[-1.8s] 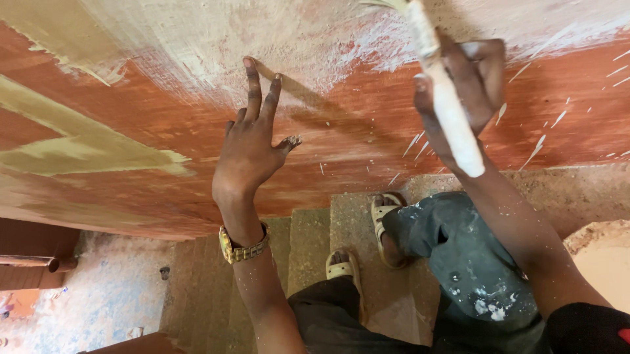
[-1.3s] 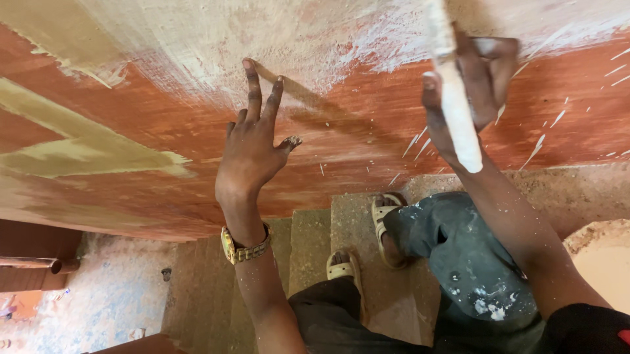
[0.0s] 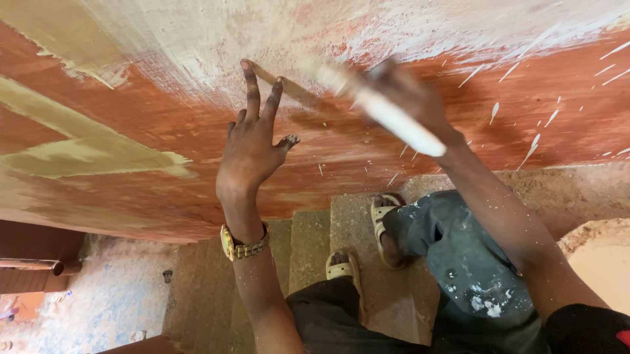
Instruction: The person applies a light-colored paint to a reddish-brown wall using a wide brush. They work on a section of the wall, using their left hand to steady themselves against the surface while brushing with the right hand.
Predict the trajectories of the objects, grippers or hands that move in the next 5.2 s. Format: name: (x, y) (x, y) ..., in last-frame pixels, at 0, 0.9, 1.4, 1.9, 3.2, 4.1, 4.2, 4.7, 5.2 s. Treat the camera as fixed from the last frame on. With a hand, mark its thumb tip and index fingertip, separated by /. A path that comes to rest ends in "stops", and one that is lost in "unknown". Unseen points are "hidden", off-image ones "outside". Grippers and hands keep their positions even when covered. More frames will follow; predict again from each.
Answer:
white-handled paintbrush: (366, 98) (348, 114) (345, 127) (351, 125) (408, 80) (443, 70) (398, 85) (387, 80) (379, 84)
left hand: (297, 141)/(280, 76) (297, 141)/(280, 79) (296, 140)/(280, 79) (297, 141)/(280, 78) (301, 142)/(283, 80) (300, 141)/(282, 79) (301, 141)/(282, 78) (301, 140)/(282, 78) (294, 119)/(283, 51)
right hand: (359, 108)/(356, 79) (354, 128)/(347, 101) (352, 132)/(341, 107) (353, 120)/(348, 93) (369, 101)/(373, 71) (396, 75)/(410, 41) (373, 97)/(377, 70) (368, 102)/(369, 75) (368, 104)/(365, 78)

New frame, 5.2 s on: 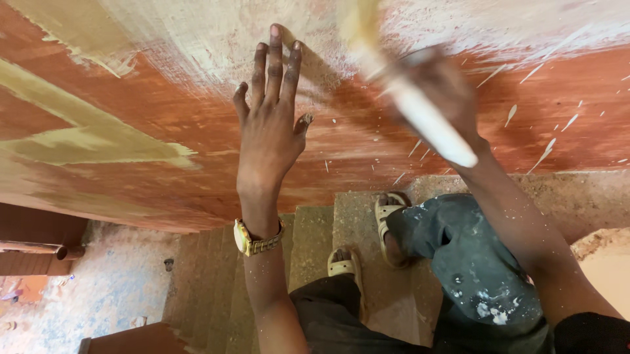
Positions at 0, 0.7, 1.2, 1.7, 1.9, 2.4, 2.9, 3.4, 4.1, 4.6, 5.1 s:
white-handled paintbrush: (396, 85) (376, 109) (379, 107) (373, 117) (455, 82) (444, 80) (423, 79) (388, 102) (420, 92) (447, 87) (423, 83)
left hand: (305, 118)/(298, 47) (275, 115)/(297, 48) (269, 123)/(299, 47) (270, 123)/(300, 48) (272, 120)/(302, 45) (271, 119)/(301, 47) (272, 121)/(301, 45) (272, 120)/(300, 47) (295, 113)/(301, 46) (308, 118)/(301, 47) (308, 117)/(302, 46)
right hand: (383, 105)/(381, 78) (376, 117)/(372, 91) (378, 118)/(376, 91) (373, 129)/(370, 94) (405, 95)/(422, 59) (400, 98)/(413, 59) (397, 102)/(404, 62) (379, 124)/(375, 100) (403, 96)/(409, 75) (411, 96)/(425, 61) (401, 96)/(407, 64)

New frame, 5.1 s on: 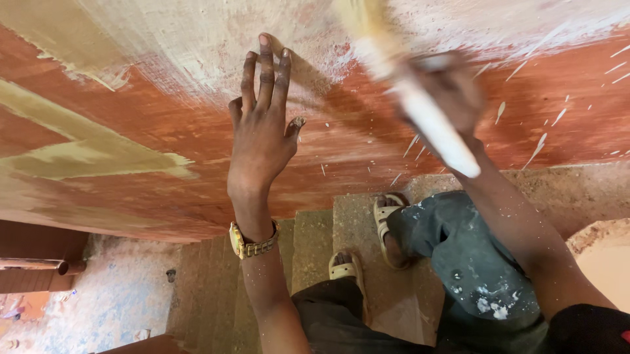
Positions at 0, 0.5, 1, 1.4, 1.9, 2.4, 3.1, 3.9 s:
white-handled paintbrush: (404, 85) (357, 110) (360, 107) (361, 108) (372, 103) (414, 65) (369, 86) (361, 106)
right hand: (383, 98)/(386, 66) (364, 115)/(356, 88) (363, 108)/(355, 82) (366, 101)/(359, 72) (373, 100)/(365, 77) (385, 77)/(384, 50) (364, 97)/(359, 72) (359, 104)/(358, 79)

